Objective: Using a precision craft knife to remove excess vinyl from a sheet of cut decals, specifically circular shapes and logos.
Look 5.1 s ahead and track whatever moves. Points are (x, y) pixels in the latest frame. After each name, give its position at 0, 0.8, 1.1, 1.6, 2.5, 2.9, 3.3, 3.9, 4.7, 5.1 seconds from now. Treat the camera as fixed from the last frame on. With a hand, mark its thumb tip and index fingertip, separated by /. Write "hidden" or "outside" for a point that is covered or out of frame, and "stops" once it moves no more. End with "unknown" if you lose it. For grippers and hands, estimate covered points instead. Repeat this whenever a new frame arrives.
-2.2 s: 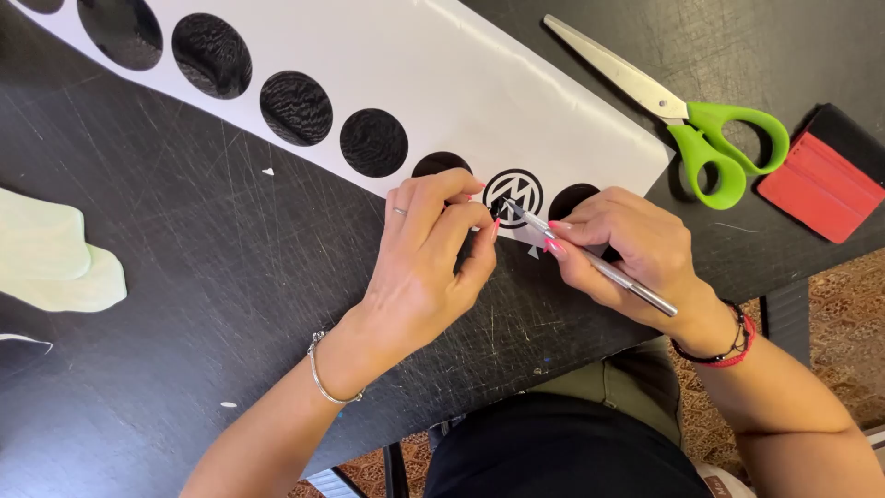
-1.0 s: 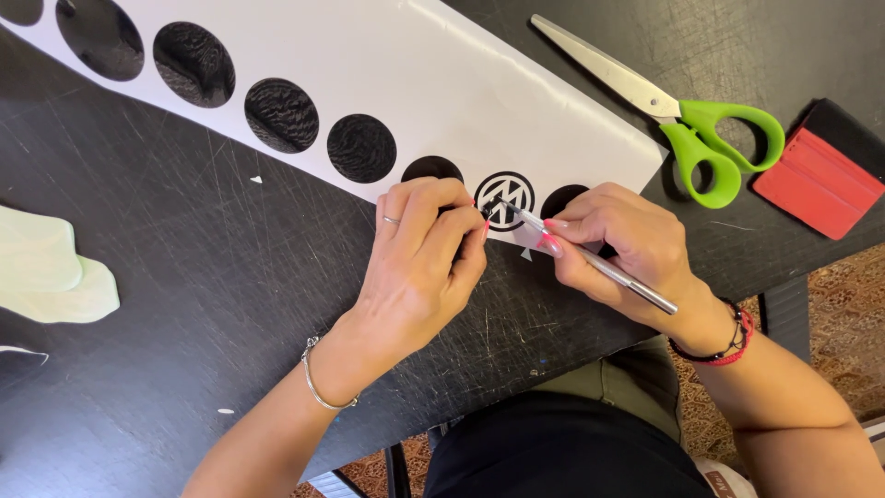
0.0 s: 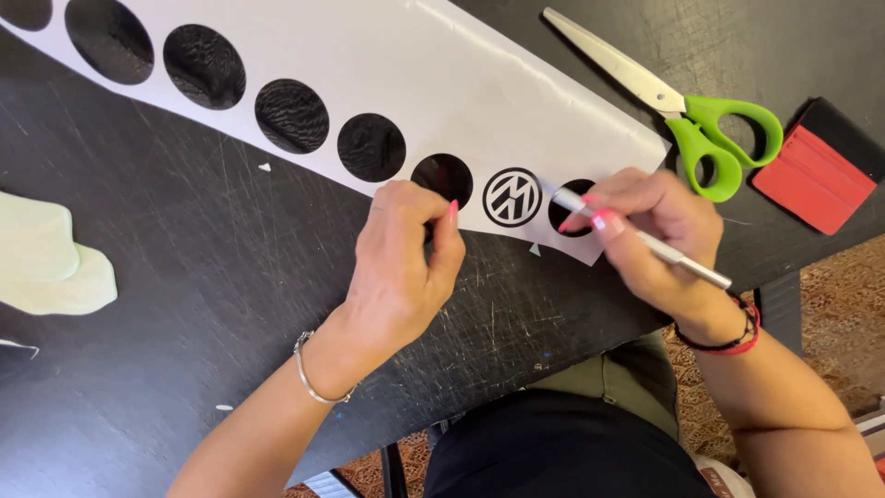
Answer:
silver craft knife: (639, 238) (633, 215) (632, 218) (655, 240) (574, 280) (577, 279) (577, 280) (563, 268) (660, 285) (824, 136)
white sheet with black circle decals: (391, 97) (340, 71) (340, 66) (388, 92) (391, 97) (394, 100) (380, 110) stops
crumpled black vinyl scrap: hidden hidden hidden hidden hidden hidden hidden hidden (492, 270) (632, 122)
left hand: (445, 208)/(449, 215) (436, 214)/(468, 211) (440, 210)/(464, 214) (454, 205)/(473, 200) (461, 207)/(479, 200) (472, 208)/(482, 199) (528, 270)/(508, 196) (499, 225)/(487, 183) (448, 313)/(407, 196) (445, 301)/(478, 260)
right hand: (594, 214)/(586, 206) (602, 192)/(600, 169) (600, 192)/(597, 172) (613, 205)/(617, 201) (539, 242)/(540, 246) (539, 243)/(541, 247) (541, 245)/(548, 250) (541, 223)/(533, 196) (553, 301)/(603, 249) (816, 59)/(788, 70)

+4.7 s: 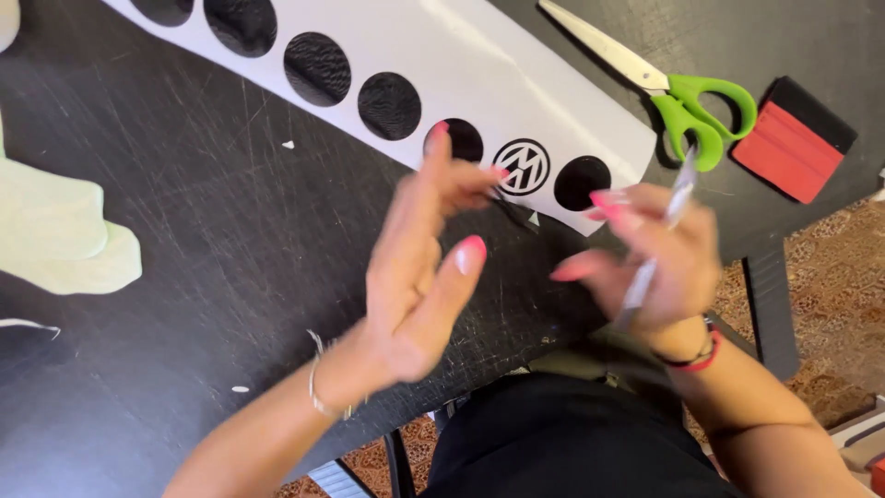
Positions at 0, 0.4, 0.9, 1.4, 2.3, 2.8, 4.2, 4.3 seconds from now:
silver craft knife: (658, 238) (791, 100) (763, 46) (834, 136) (563, 233) (588, 215) (552, 228) (544, 225)
white sheet with black circle decals: (411, 72) (411, 72) (411, 72) (411, 72) (427, 80) (432, 105) (367, 93) (367, 93)
crumpled black vinyl scrap: (512, 210) (623, 88) outside outside stops
left hand: (474, 247)/(437, 139) (469, 241)/(497, 206) (541, 416)/(501, 401) (469, 195)/(478, 143) (464, 179)/(463, 103) (427, 138)/(453, 107) (436, 145)/(453, 121) (426, 148)/(449, 109)
right hand: (560, 265)/(605, 209) (779, 33)/(756, 44) outside (849, 80)/(836, 47) (541, 206)/(537, 189) (546, 178)/(558, 171) (505, 192)/(519, 208) (500, 190)/(509, 198)

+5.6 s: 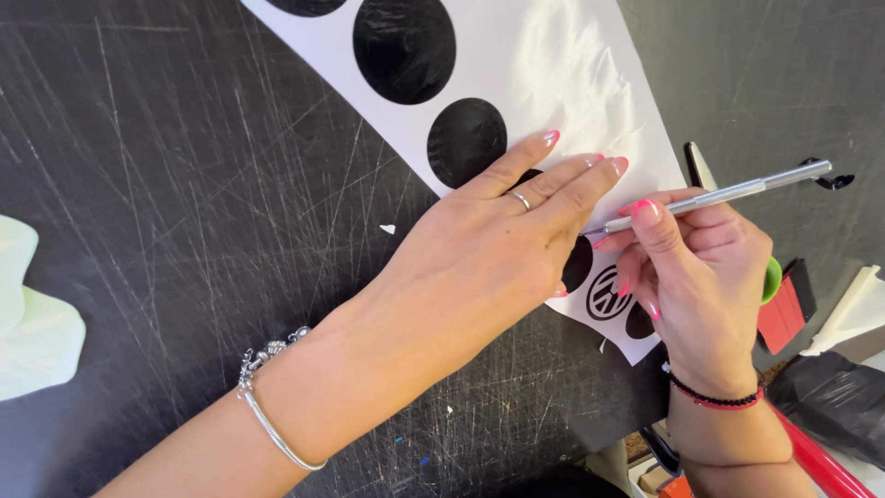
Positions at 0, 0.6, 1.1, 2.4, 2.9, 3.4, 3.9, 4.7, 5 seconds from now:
silver craft knife: (708, 199) (713, 200) (709, 203) (714, 213) (724, 220) (729, 233) (755, 253) (734, 244) (748, 306)
white sheet with black circle decals: (512, 118) (514, 115) (514, 113) (484, 119) stops
left hand: (550, 252)/(572, 210) (567, 283)/(590, 190) (568, 268)/(565, 229) (597, 270)/(575, 239) (598, 268)/(577, 237) (608, 257)/(589, 239) (601, 257)/(583, 248) (603, 266)/(579, 254) (614, 261)/(578, 260)
right hand: (648, 198)/(629, 218) (637, 199)/(621, 224) (637, 206)/(618, 233) (636, 215)/(621, 230) (642, 222)/(630, 237) (635, 233)/(627, 243) (666, 240)/(653, 250) (636, 232)/(634, 243) (700, 254)/(681, 229)

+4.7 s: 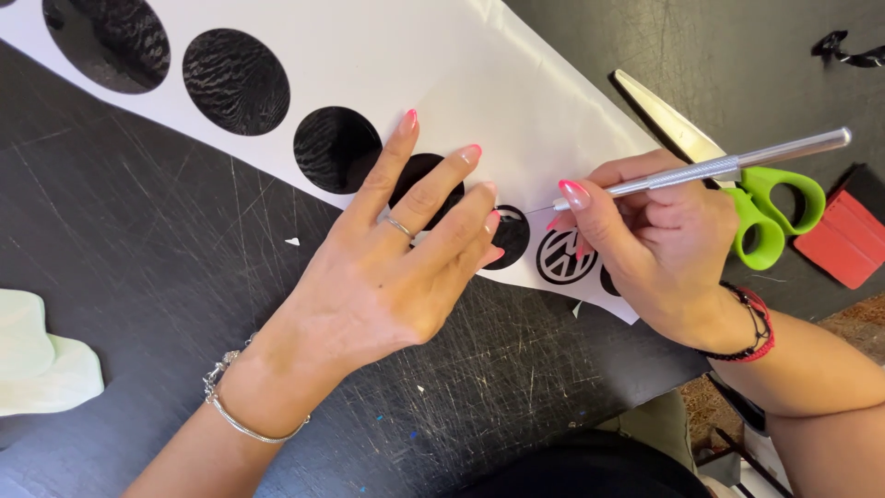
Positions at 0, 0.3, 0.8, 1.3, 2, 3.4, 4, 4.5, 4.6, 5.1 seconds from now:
silver craft knife: (691, 173) (691, 248) (603, 152) (599, 157) (655, 175) (655, 241) stops
white sheet with black circle decals: (380, 107) (380, 107) (380, 107) (380, 107) (380, 101) (364, 80) (371, 74) stops
left hand: (509, 232)/(482, 224) (504, 227)/(474, 232) (503, 223)/(477, 230) (514, 227)/(505, 227) (504, 239)/(496, 234) (510, 250)/(504, 224) (511, 235)/(505, 231) (504, 229)/(494, 237) (503, 230)/(494, 237) (517, 216)/(518, 226)
right hand: (572, 183)/(581, 194) (622, 198)/(606, 172) (497, 195)/(585, 135) (501, 189)/(579, 145) (618, 191)/(591, 144) (580, 239)/(579, 229) stops

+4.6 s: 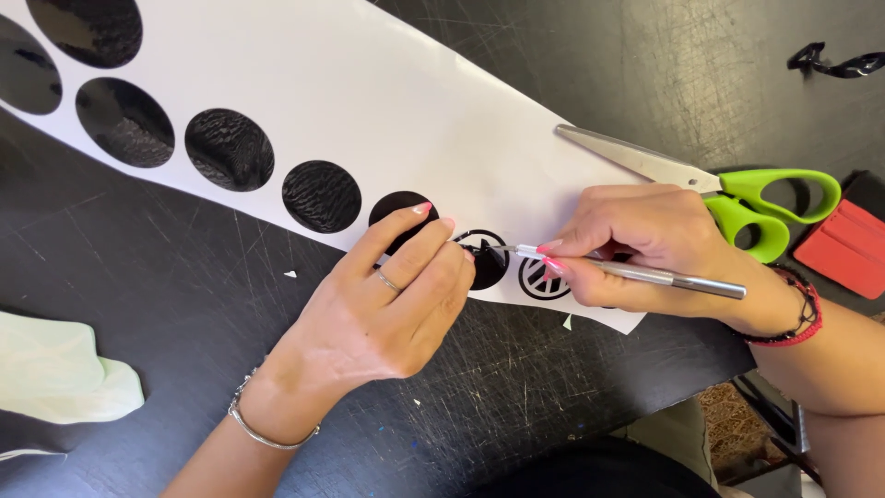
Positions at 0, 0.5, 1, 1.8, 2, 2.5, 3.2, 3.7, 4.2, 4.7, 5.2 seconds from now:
silver craft knife: (619, 270) (622, 266) (623, 254) (550, 354) (546, 352) (540, 355) (521, 355) (525, 350) (520, 342) (520, 351) (608, 386)
white sheet with black circle decals: (343, 131) (343, 131) (343, 131) (361, 162) (359, 161) (359, 161) (359, 161) (359, 161) (359, 161) (359, 161) (352, 148)
left hand: (468, 265)/(464, 269) (481, 252)/(486, 259) (483, 259)/(483, 268) (447, 242)/(464, 260) (443, 240)/(461, 263) (462, 260)/(466, 270) (398, 281)/(468, 258) (405, 278)/(469, 257) (439, 263)/(463, 268) (456, 261)/(469, 260) (467, 283)/(460, 282)
right hand: (549, 265)/(554, 257) (549, 263)/(551, 255) (547, 258)/(553, 255) (522, 307)/(536, 316) (519, 304)/(531, 315) (516, 309)/(530, 317) (496, 306)/(504, 312) (498, 298)/(511, 308) (494, 291)/(506, 305) (496, 295)/(505, 309) (562, 320)/(565, 328)

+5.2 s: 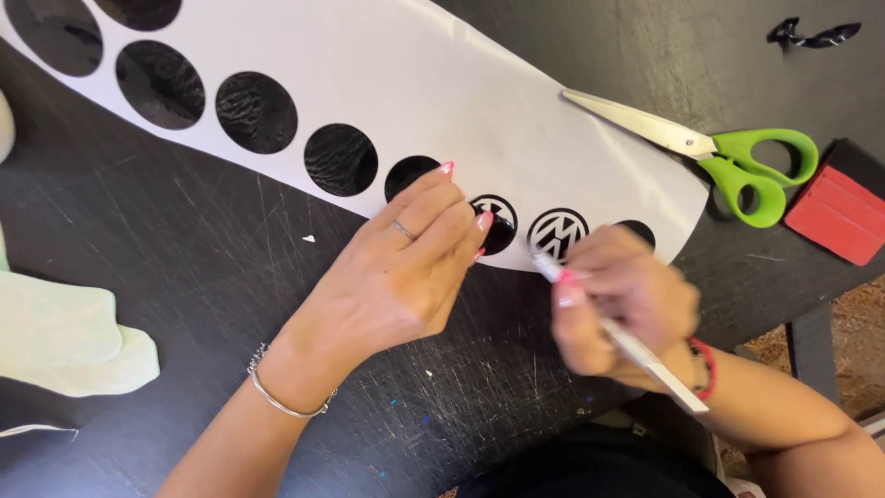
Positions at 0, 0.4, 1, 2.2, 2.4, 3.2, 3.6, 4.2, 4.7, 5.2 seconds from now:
silver craft knife: (615, 332) (583, 156) (569, 154) (563, 150) (563, 149) (562, 149) (552, 153) (574, 144) stops
left hand: (480, 229)/(473, 233) (481, 222)/(468, 229) (475, 223)/(461, 238) (479, 236)/(464, 245) (474, 237)/(461, 250) (451, 231)/(473, 223) (449, 217)/(453, 234) (444, 215)/(461, 233) (443, 212)/(455, 236) (440, 215)/(463, 229)
right hand: (570, 271)/(572, 283) (506, 210)/(551, 149) (492, 206)/(538, 148) (476, 198)/(538, 144) (475, 199)/(539, 143) (474, 196)/(537, 141) (459, 199)/(531, 138) (501, 185)/(540, 141) (512, 191)/(538, 141) (509, 193)/(538, 144)

